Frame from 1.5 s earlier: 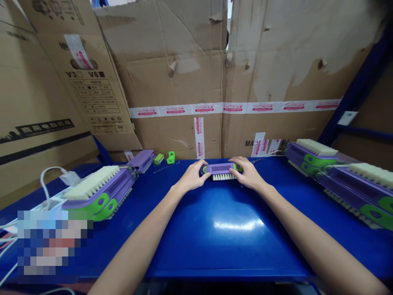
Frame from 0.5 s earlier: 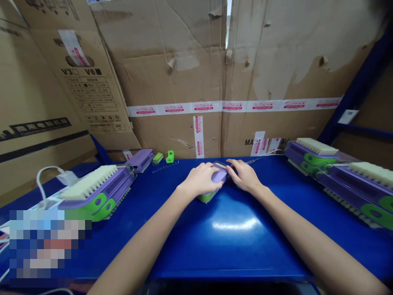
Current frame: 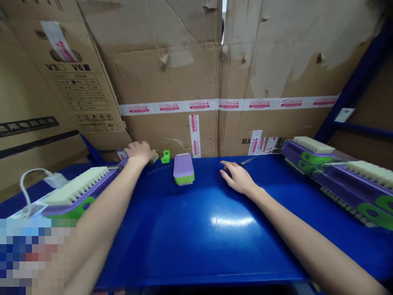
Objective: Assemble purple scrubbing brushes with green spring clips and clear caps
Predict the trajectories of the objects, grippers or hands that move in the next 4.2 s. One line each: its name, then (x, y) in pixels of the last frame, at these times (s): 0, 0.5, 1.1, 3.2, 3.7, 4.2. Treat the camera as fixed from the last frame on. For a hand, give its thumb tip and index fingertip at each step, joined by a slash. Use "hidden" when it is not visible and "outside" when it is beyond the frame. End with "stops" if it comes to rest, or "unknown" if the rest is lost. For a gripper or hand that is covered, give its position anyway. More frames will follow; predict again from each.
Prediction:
purple scrubbing brush with green end: (184, 170) (184, 170) (184, 170) (133, 162) hidden hidden
hollow purple brush housing: hidden hidden (151, 138) (214, 164) stops

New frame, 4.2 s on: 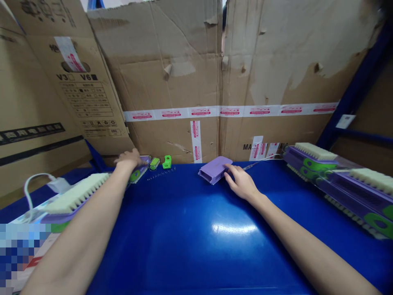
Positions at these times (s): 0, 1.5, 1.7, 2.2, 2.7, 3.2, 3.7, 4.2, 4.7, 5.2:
hollow purple brush housing: (216, 170) (216, 170) (216, 170) (216, 170) (216, 170) (216, 169) (215, 167) (196, 173) (213, 175) (213, 175)
green U-shaped end clip: (167, 162) (167, 162) (167, 162) (167, 162) (168, 161) (209, 154) (245, 165) (227, 175) (233, 171) (232, 169)
right hand: (226, 173)/(224, 166) (226, 174)/(223, 166) (226, 174)/(223, 166) (225, 174)/(224, 166) (225, 174)/(224, 166) (227, 168)/(228, 157) (246, 158)/(241, 157) (228, 168)/(225, 169) (232, 166)/(229, 165) (233, 168)/(230, 165)

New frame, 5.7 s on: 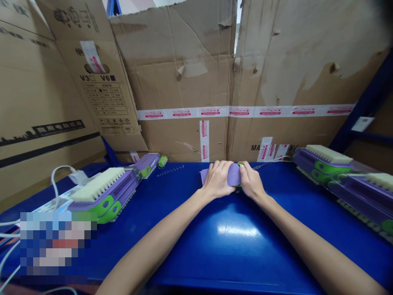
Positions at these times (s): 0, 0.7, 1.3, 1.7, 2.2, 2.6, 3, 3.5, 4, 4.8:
hollow purple brush housing: (221, 175) (221, 177) (222, 174) (213, 168) (225, 174) (232, 164) (232, 163) (245, 163) stops
green U-shaped end clip: (240, 168) (237, 176) (235, 183) (223, 169) (222, 163) (222, 159) (221, 159) (229, 161) stops
metal coil spring: (170, 171) (170, 171) (170, 171) (170, 171) (169, 172) (171, 171) (190, 173) (216, 175) (230, 173) (229, 169)
left hand: (234, 185)/(234, 165) (235, 188)/(239, 167) (231, 186)/(224, 165) (219, 171)/(212, 161) (190, 169)/(190, 164) (187, 169)/(188, 165) (186, 171)/(189, 165) (210, 179)/(210, 177) (222, 177)/(224, 175) (222, 176)/(226, 172)
right hand: (241, 166)/(236, 166) (236, 166)/(233, 160) (237, 166)/(233, 167) (233, 170)/(231, 165) (224, 184)/(221, 174) (231, 173)/(228, 165) (230, 175)/(225, 167) (228, 177)/(225, 170) (224, 175)/(222, 167) (230, 172)/(226, 164)

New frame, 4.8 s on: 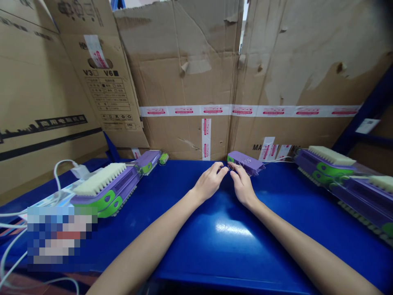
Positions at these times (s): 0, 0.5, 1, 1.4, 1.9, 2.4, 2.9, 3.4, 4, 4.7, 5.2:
metal coil spring: (230, 167) (242, 164) (240, 167) (240, 166) (240, 167) (232, 174) (230, 170) (227, 170) (236, 171) stops
flat green slotted plate: (163, 157) (163, 157) (168, 155) (178, 164) (190, 174) (199, 176) (208, 177) (217, 179) (218, 178) (220, 177) (223, 180)
clear cap with white roller: (164, 161) (164, 161) (171, 160) (176, 160) (186, 166) stops
left hand: (223, 174)/(228, 170) (203, 163)/(203, 156) (177, 163)/(173, 158) (173, 163)/(173, 159) (179, 162)/(183, 158) (193, 177)/(196, 175) (207, 177)/(210, 175) (220, 179)/(220, 170) (218, 178)/(221, 178) (218, 176)/(223, 175) (226, 177)/(227, 178)
right hand: (231, 170)/(227, 163) (238, 164)/(235, 166) (235, 166)/(233, 168) (235, 166)/(233, 168) (235, 166)/(234, 168) (231, 170)/(230, 172) (226, 179)/(226, 174) (225, 183)/(222, 177) (228, 174)/(230, 171) stops

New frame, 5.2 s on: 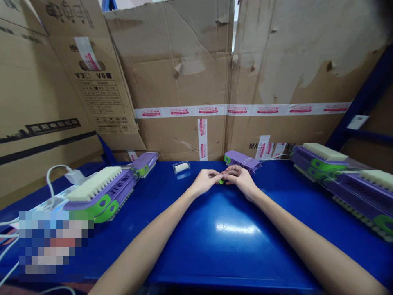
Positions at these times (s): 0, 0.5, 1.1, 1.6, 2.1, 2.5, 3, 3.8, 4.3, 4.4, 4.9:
metal coil spring: (235, 170) (236, 171) (236, 170) (237, 171) (237, 171) (238, 169) (247, 170) (245, 171) (242, 172) (242, 172) (239, 174)
left hand: (222, 176)/(224, 178) (224, 175)/(222, 177) (224, 171)/(222, 174) (222, 168)/(220, 175) (224, 171)/(222, 175) (227, 171)/(224, 175) (225, 167)/(223, 173) (223, 168)/(220, 175) (216, 188)/(224, 182) (217, 187)/(223, 181) (219, 186)/(218, 180)

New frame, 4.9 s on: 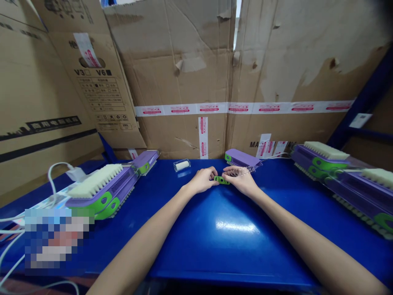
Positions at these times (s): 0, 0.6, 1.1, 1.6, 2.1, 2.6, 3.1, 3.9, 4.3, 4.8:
metal coil spring: (239, 172) (237, 173) (236, 174) (238, 174) (234, 179) (228, 181) (235, 177) (235, 172) (238, 172) (235, 175)
flat green slotted plate: (222, 180) (220, 175) (217, 173) (216, 171) (218, 173) (217, 171) (218, 171) (218, 173) (220, 176) (221, 178)
left hand: (220, 184)/(218, 178) (218, 175)/(219, 168) (222, 175)/(221, 170) (224, 173)/(220, 167) (222, 177)/(220, 167) (218, 177)/(220, 165) (222, 175)/(220, 162) (222, 175)/(219, 162) (223, 175)/(221, 167) (224, 177)/(223, 169)

